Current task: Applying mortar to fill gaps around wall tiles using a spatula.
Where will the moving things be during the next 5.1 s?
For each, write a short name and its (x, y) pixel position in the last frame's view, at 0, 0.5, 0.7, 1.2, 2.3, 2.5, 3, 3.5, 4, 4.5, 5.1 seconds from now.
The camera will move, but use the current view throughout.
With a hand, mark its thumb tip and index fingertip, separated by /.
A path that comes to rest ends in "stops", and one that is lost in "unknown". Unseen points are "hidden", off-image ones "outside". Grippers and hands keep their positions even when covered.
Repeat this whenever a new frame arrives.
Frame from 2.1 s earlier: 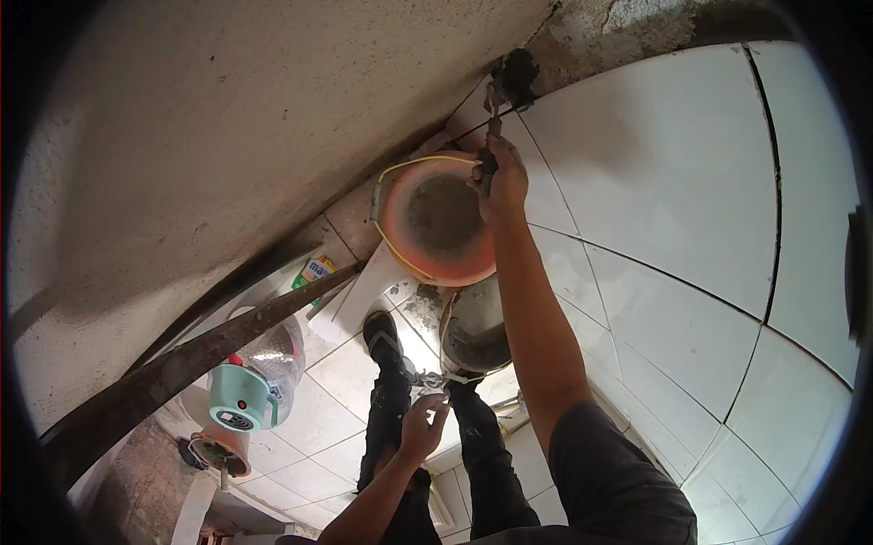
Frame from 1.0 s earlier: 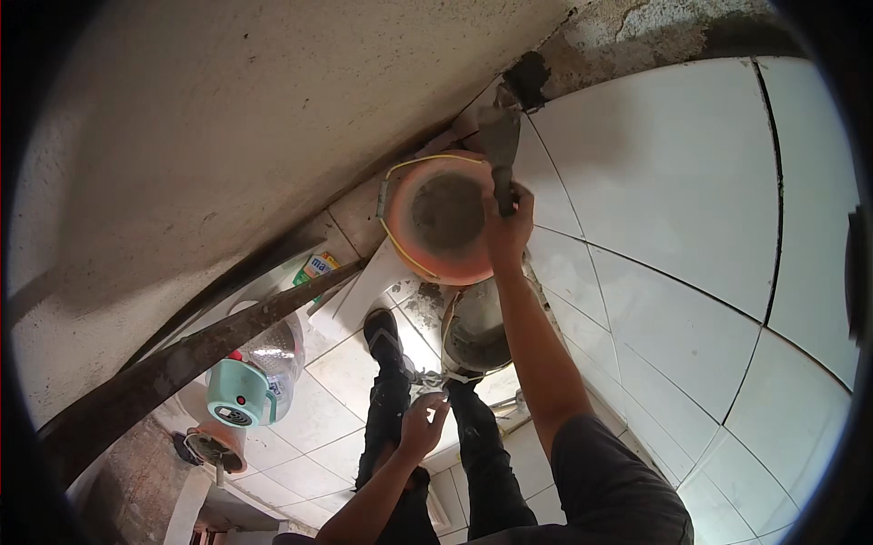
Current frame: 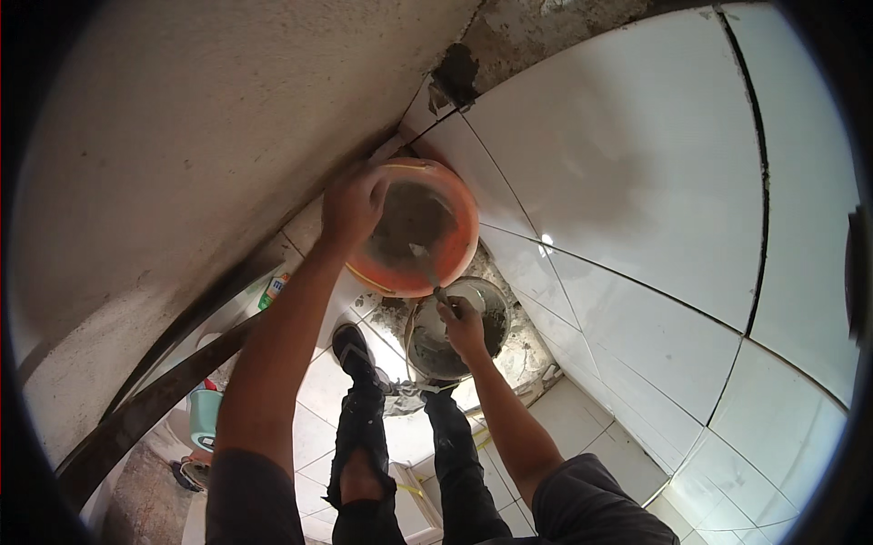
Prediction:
left hand: (386, 179)/(387, 165) (437, 115)/(446, 100) (437, 108)/(448, 92) (440, 106)/(445, 93) (444, 105)/(446, 89) (446, 105)/(446, 88) (445, 102)/(445, 85) (438, 103)/(438, 80) (447, 110)/(439, 80) (442, 107)/(438, 82) (441, 100)/(441, 81)
right hand: (440, 304)/(445, 302) (441, 321)/(448, 314) (444, 321)/(450, 314) (443, 322)/(450, 315) (441, 321)/(448, 314) (442, 320)/(449, 313) (444, 317)/(450, 310) (447, 316)/(452, 309) (452, 321)/(457, 314) stops

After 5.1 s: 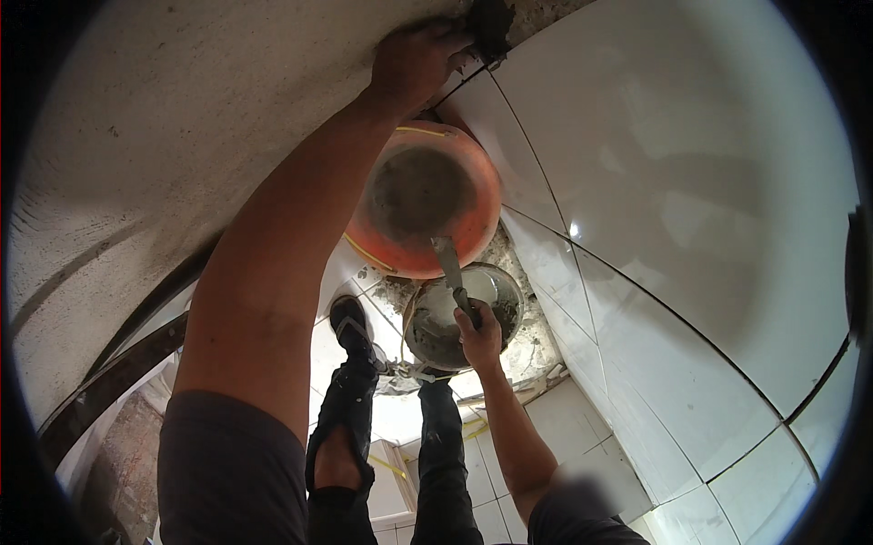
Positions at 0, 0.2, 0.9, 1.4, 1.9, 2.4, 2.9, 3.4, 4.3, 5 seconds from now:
metal spatula with dark handle: (456, 279) (455, 280) (457, 276) (538, 84) (500, 5) (484, 35) (505, 23) (494, 12) (496, 21) (507, 13)
left hand: (467, 59)/(469, 37) (468, 60)/(468, 37) (450, 55)/(465, 33) (435, 71)/(452, 53) (433, 62)/(447, 62) (433, 46)/(442, 43) (434, 46)/(440, 43) (438, 40)/(444, 39) (441, 37)/(450, 34) (432, 41)/(467, 26)
right hand: (456, 312)/(464, 305) (457, 312)/(463, 305) (463, 306)/(463, 300) (581, 175)/(593, 120) outside (543, 16)/(542, 11) (553, 7)/outside outside outside outside

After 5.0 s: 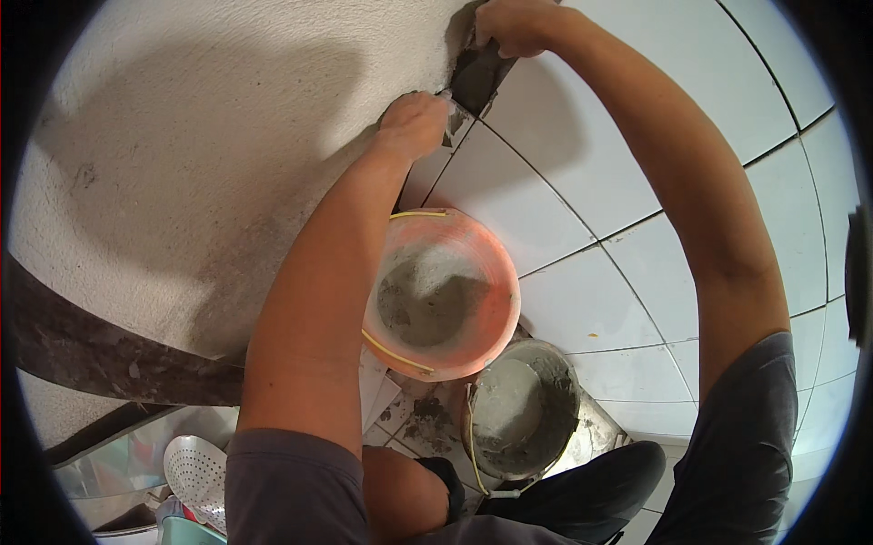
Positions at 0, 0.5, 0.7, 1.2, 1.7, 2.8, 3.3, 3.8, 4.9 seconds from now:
metal spatula with dark handle: (480, 71) (479, 72) (477, 74) (497, 50) (575, 353) (569, 419) (566, 420) (565, 419) (561, 402)
left hand: (418, 125)/(440, 110) (425, 122)/(436, 116) (429, 118)/(433, 116) (415, 124)/(433, 115) (413, 125)/(449, 98) (410, 139)/(412, 129) (405, 161)/(408, 162) (404, 157)/(408, 163) (428, 188)/(425, 184)
right hand: (503, 48)/(488, 50) (498, 46)/(489, 48) (502, 52)/(494, 53) (551, 29)/(549, 19) (612, 361)/(606, 345) (595, 428)/(593, 412) (591, 431)/(590, 414) (590, 429)/(589, 412) (579, 414)/(584, 399)

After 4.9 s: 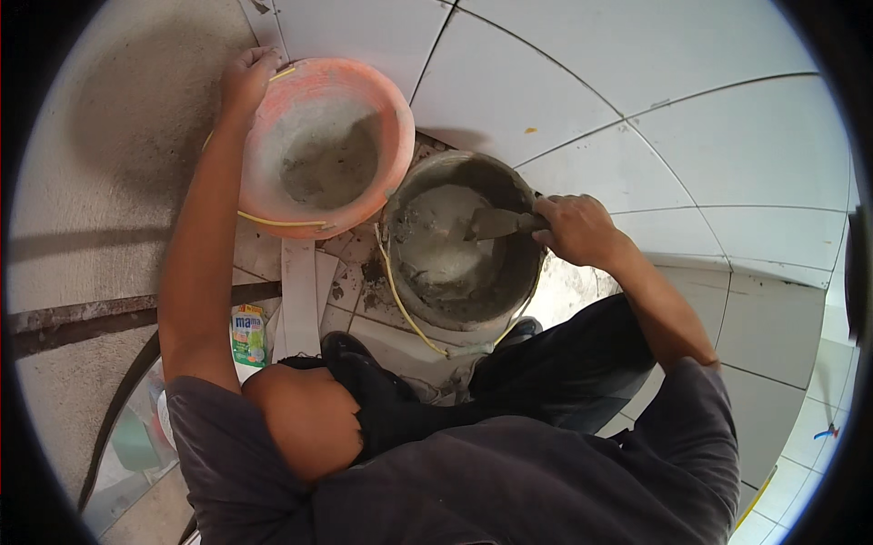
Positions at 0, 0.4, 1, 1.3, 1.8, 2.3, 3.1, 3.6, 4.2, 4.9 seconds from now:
metal spatula with dark handle: (510, 222) (474, 258) (444, 263) (453, 258) (468, 236) (301, 5) outside outside outside outside
left hand: (271, 56)/(273, 55) (269, 61)/(270, 61) (275, 58)/(275, 56) (279, 61)/(279, 60) (245, 69)/(245, 70) (230, 87)/(230, 88) (251, 79)/(250, 81) (254, 72)/(255, 72) (258, 70)/(258, 70) (264, 71)/(263, 71)
right hand: (538, 233)/(541, 213) (499, 246)/(497, 246) (458, 256)/(452, 250) (471, 260)/(460, 242) (499, 239)/(487, 213) (327, 19)/(344, 7) outside outside outside outside

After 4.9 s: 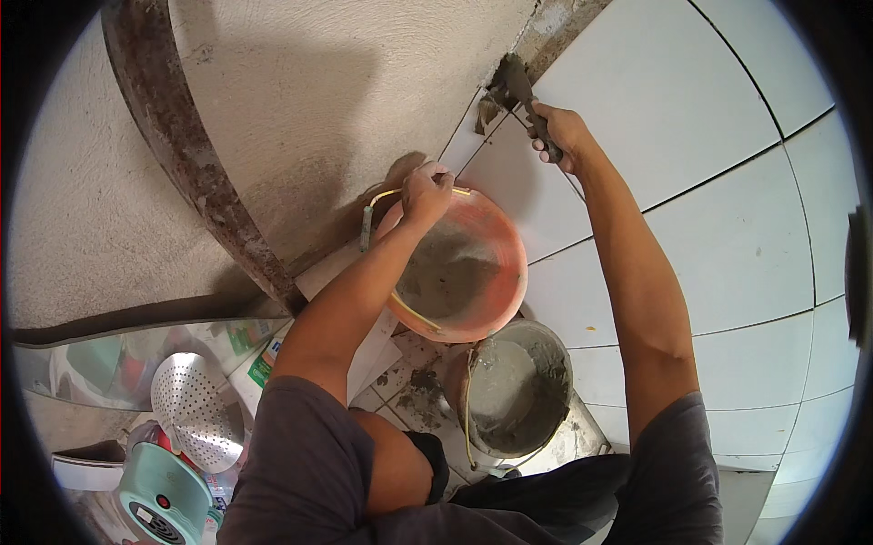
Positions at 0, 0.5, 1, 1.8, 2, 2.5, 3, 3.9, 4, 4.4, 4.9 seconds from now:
metal spatula with dark handle: (528, 102) (520, 110) (522, 108) (515, 107) (515, 113) (521, 105) (525, 96) (565, 145) (584, 218) (574, 387) (600, 387)
left hand: (449, 175)/(445, 174) (448, 177)/(443, 175) (449, 177)/(445, 175) (453, 178)/(450, 177) (453, 178)/(451, 177) (459, 177)/(455, 176) (457, 177)/(453, 175) (447, 183)/(443, 182) (449, 183)/(447, 182) (441, 171)/(437, 167) (418, 169)/(414, 166)
right hand: (533, 103)/(530, 121) (524, 107)/(523, 127) (525, 107)/(524, 123) (516, 113)/(511, 127) (515, 114)/(511, 129) (530, 105)/(531, 119) (534, 104)/(538, 122) (570, 187)/(573, 174) (591, 252)/(593, 235) (588, 388)/(589, 394) (613, 391)/(618, 401)

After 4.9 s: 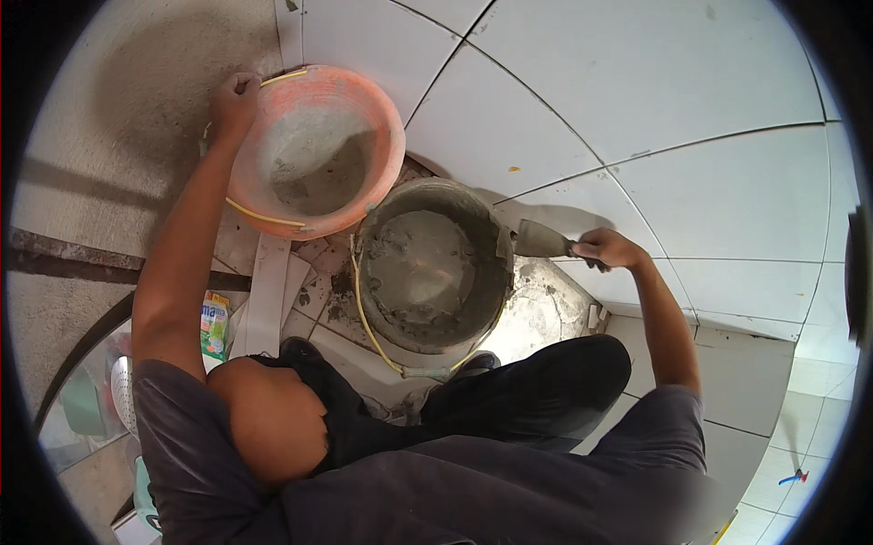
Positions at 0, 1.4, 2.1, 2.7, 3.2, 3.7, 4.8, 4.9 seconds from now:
metal spatula with dark handle: (558, 245) (350, 151) (329, 164) outside outside outside outside outside
left hand: (256, 77)/(255, 77) outside outside (154, 3)/(160, 1) (163, 1)/(166, 0) stops
right hand: (575, 249)/(585, 260) (372, 156)/(366, 141) (336, 170)/(340, 145) outside outside outside outside outside

